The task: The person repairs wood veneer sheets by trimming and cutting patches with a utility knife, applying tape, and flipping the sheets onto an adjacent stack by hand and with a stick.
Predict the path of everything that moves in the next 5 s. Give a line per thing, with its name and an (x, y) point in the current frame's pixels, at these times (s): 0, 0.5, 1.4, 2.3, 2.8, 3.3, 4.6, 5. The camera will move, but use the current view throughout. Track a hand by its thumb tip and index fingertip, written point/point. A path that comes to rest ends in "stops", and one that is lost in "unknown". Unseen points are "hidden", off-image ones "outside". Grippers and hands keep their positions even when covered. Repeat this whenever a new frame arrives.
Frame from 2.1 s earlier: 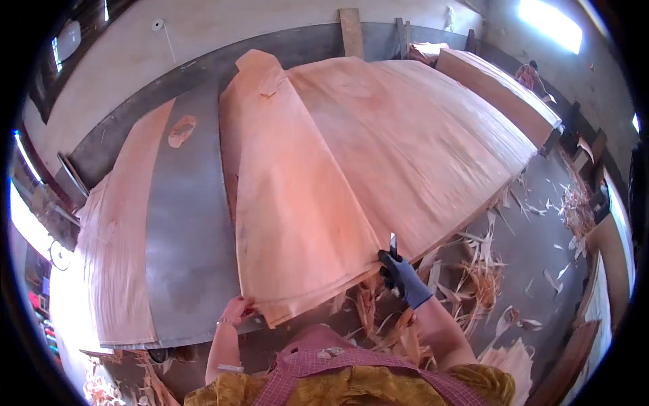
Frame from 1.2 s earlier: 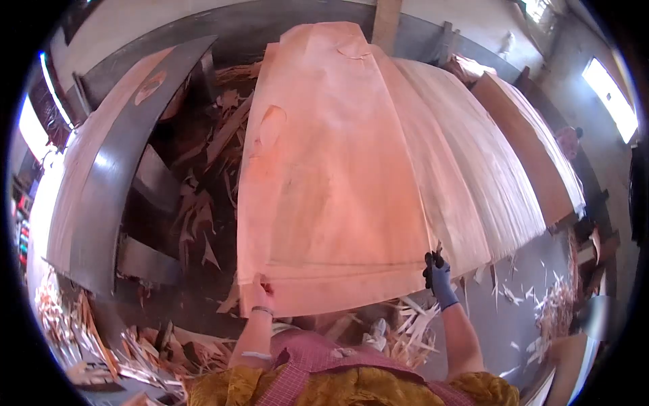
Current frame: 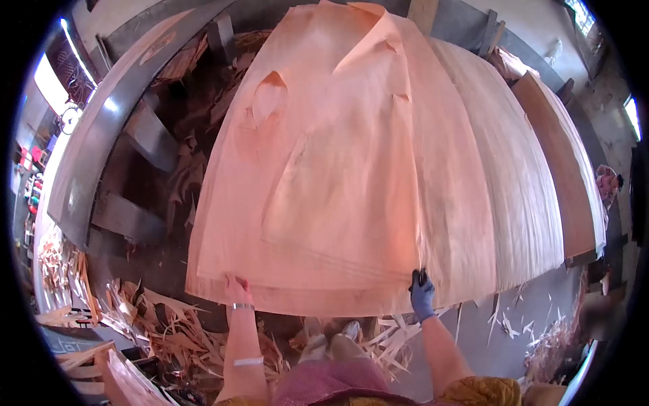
utility knife: (422, 274) (419, 288) (399, 300) (390, 309) (393, 306) (390, 306) (424, 326) (441, 325)
large patched veneer sheet: (314, 157) (310, 165) (291, 220) (295, 225) (297, 232) (294, 230) (358, 173) (374, 185)
long thin bamboo stick: hidden hidden hidden hidden hidden hidden (424, 315) (440, 314)
left hand: (227, 274)/(232, 275) (226, 284)/(229, 284) (228, 291)/(229, 295) (230, 296)/(231, 299) (233, 296)/(233, 298) (231, 296)/(234, 298) (292, 305)/(291, 281) (294, 304)/(290, 283)
right hand: (416, 274)/(415, 278) (411, 287)/(412, 290) (394, 298)/(402, 290) (381, 306)/(389, 299) (384, 304)/(388, 299) (382, 306)/(389, 298) (419, 329)/(421, 328) (436, 326)/(438, 329)

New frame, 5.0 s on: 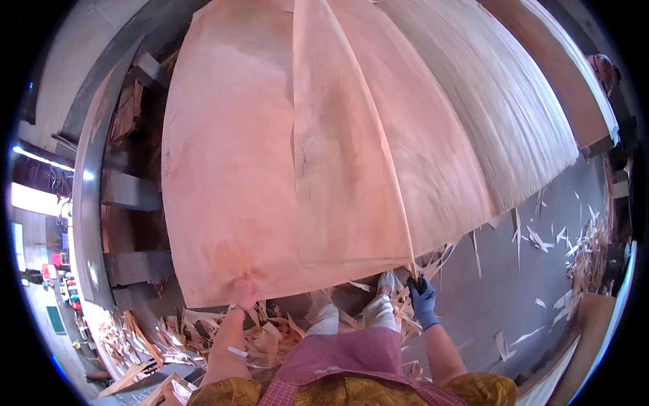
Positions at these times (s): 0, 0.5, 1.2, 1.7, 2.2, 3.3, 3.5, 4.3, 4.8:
utility knife: (418, 281) (458, 270) (478, 252) (486, 233) (412, 268) (99, 292) (102, 292) (80, 285) (78, 280)
large patched veneer sheet: (284, 152) (304, 149) (336, 158) (242, 107) stops
large veneer sheet with a hole: hidden hidden hidden hidden (86, 213) (86, 213) (86, 213) (86, 213) (66, 261)
long thin bamboo stick: (414, 267) (454, 252) (456, 167) (441, 125) (346, 117) (73, 258) (78, 256) (76, 277) (75, 270)
small oval veneer scrap: hidden hidden hidden hidden (47, 174) (37, 230) (40, 225) hidden hidden
left hand: (258, 291)/(251, 273) (258, 291)/(249, 272) (260, 282)/(256, 265) (289, 332)/(280, 317) (263, 367)/(258, 358) (156, 368)/(158, 368) (147, 365)/(151, 365) (88, 307)/(90, 309) (87, 305)/(89, 308)
right hand: (411, 283)/(415, 286) (454, 269)/(458, 271) (476, 255)/(480, 255) (480, 236)/(483, 234) (402, 268)/(405, 278) (100, 295)/(103, 300) (101, 293)/(104, 297) (81, 289)/(80, 279) (79, 284)/(78, 276)

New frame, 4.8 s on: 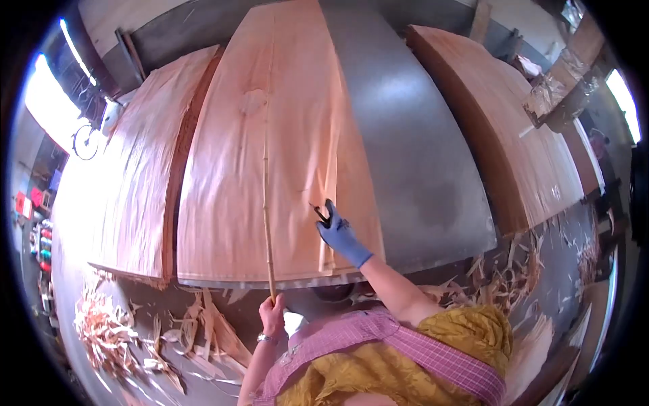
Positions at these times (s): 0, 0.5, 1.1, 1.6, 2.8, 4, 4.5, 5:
utility knife: (320, 214) (159, 209) (232, 267) (250, 187) (469, 227) (507, 254) (525, 246) (461, 234)
large veneer sheet with a hole: (269, 152) (243, 159) (234, 165) (256, 150) (330, 124) (343, 130) (348, 139) (337, 132)
long thin bamboo stick: (266, 193) hidden hidden (356, 255) hidden (493, 238) (501, 163) (428, 167)
left hand: (280, 295)/(282, 305) (235, 287)/(231, 285) (224, 280)/(226, 285) (171, 285)/(199, 275) (270, 241)/(272, 243) (320, 244)/(323, 248) (319, 244)/(324, 249) (350, 243)/(356, 247)
right hand: (318, 226)/(328, 204) (157, 219)/(163, 199) (224, 271)/(233, 271) (239, 217)/(244, 221) (463, 236)/(468, 230) (499, 255)/(503, 255) (521, 247)/(524, 248) (456, 237)/(452, 242)

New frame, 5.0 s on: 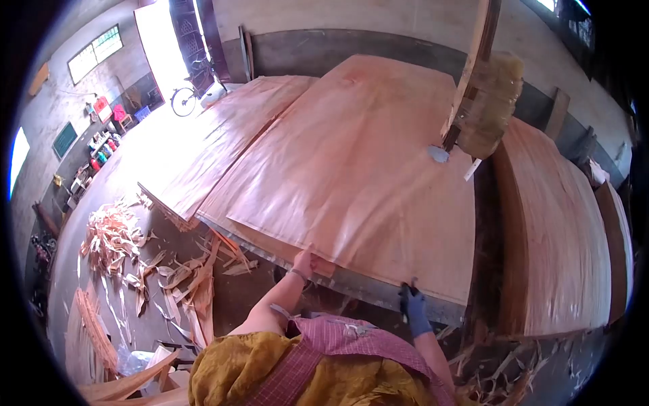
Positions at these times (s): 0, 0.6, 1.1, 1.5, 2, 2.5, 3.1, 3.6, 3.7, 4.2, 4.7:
utility knife: (413, 286) (446, 277) (474, 304) (482, 303) (489, 308) (462, 355) (492, 324) (509, 303) (516, 286) (542, 227) (545, 249)
large veneer sheet with a hole: (370, 178) (382, 201) (393, 203) (391, 203) (394, 212) (386, 191) stops
long thin bamboo stick: (417, 221) (314, 193) (314, 183) (317, 186) (320, 190) (317, 180) stops
left hand: (311, 243)/(315, 250) (320, 243)/(317, 249) (318, 244)/(314, 250) (322, 248)/(317, 255) (325, 257)/(321, 263) (321, 254)/(316, 262) (437, 281)/(429, 267) (449, 277)/(443, 272) (446, 272)/(439, 273) (470, 200)/(462, 197) (477, 163)/(472, 161)
right hand: (405, 285)/(402, 291) (431, 279)/(443, 276) (471, 298)/(472, 304) (475, 298)/(476, 300) (482, 306)/(483, 308) (455, 349)/(461, 352) (473, 389)/(472, 392) (510, 306)/(510, 307) (516, 287)/(517, 288) (539, 231)/(547, 235) (544, 246)/(543, 250)

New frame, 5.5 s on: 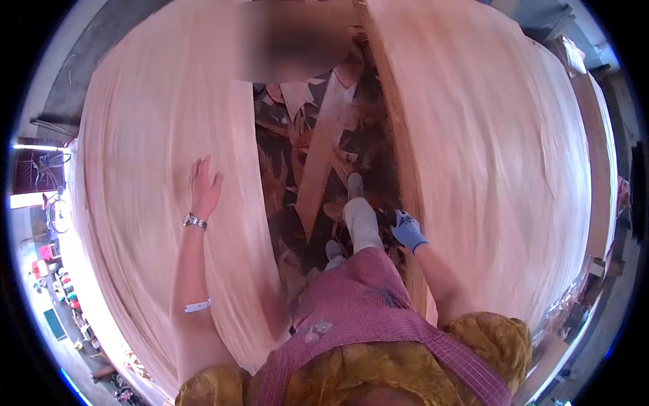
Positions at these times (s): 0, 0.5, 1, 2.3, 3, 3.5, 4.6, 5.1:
utility knife: (398, 213) (316, 149) (298, 116) (492, 372) (129, 298) (191, 280) (228, 357) (231, 359)
jagged veneer offcut: (295, 96) (295, 96) (295, 96) (348, 188) (144, 342) (212, 320) (208, 352) (208, 352)
left hand: (218, 171)/(207, 153) (205, 108)/(194, 96) (206, 117)/(189, 111) (181, 248)/(192, 242) (150, 394)/(149, 390) (226, 359)/(228, 355) (233, 366)/(227, 371) (233, 366)/(225, 367)
right hand: (390, 223)/(396, 211) (316, 152)/(320, 151) (292, 119)/(291, 121) (453, 389)/(447, 372) (141, 303)/(145, 300) (197, 283)/(200, 278) (230, 354)/(227, 349) (239, 357)/(231, 353)

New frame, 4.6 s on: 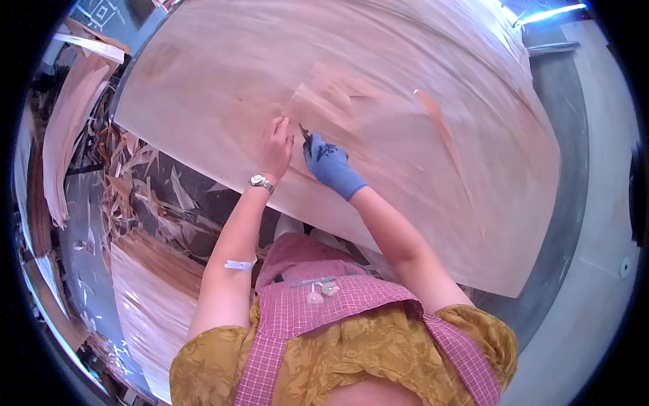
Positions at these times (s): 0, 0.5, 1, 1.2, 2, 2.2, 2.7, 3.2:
utility knife: (305, 137) (293, 127) (312, 175) (324, 183) (420, 215) (366, 150) (313, 102) (357, 125)
jagged veneer offcut: (340, 127) (340, 127) (340, 127) (340, 127) (337, 164) (336, 156) stops
left hand: (291, 137)/(288, 119) (284, 127)/(288, 110) (299, 136)/(287, 110) (299, 136)/(287, 110) (323, 160)/(313, 133) (322, 158)/(313, 133) (318, 130)/(304, 100) (318, 132)/(325, 102)
right hand: (310, 148)/(317, 146) (293, 147)/(302, 136) (317, 186)/(325, 181) (331, 194)/(338, 186) (420, 216)/(419, 211) (373, 159)/(369, 151) (317, 112)/(315, 106) (366, 133)/(367, 127)

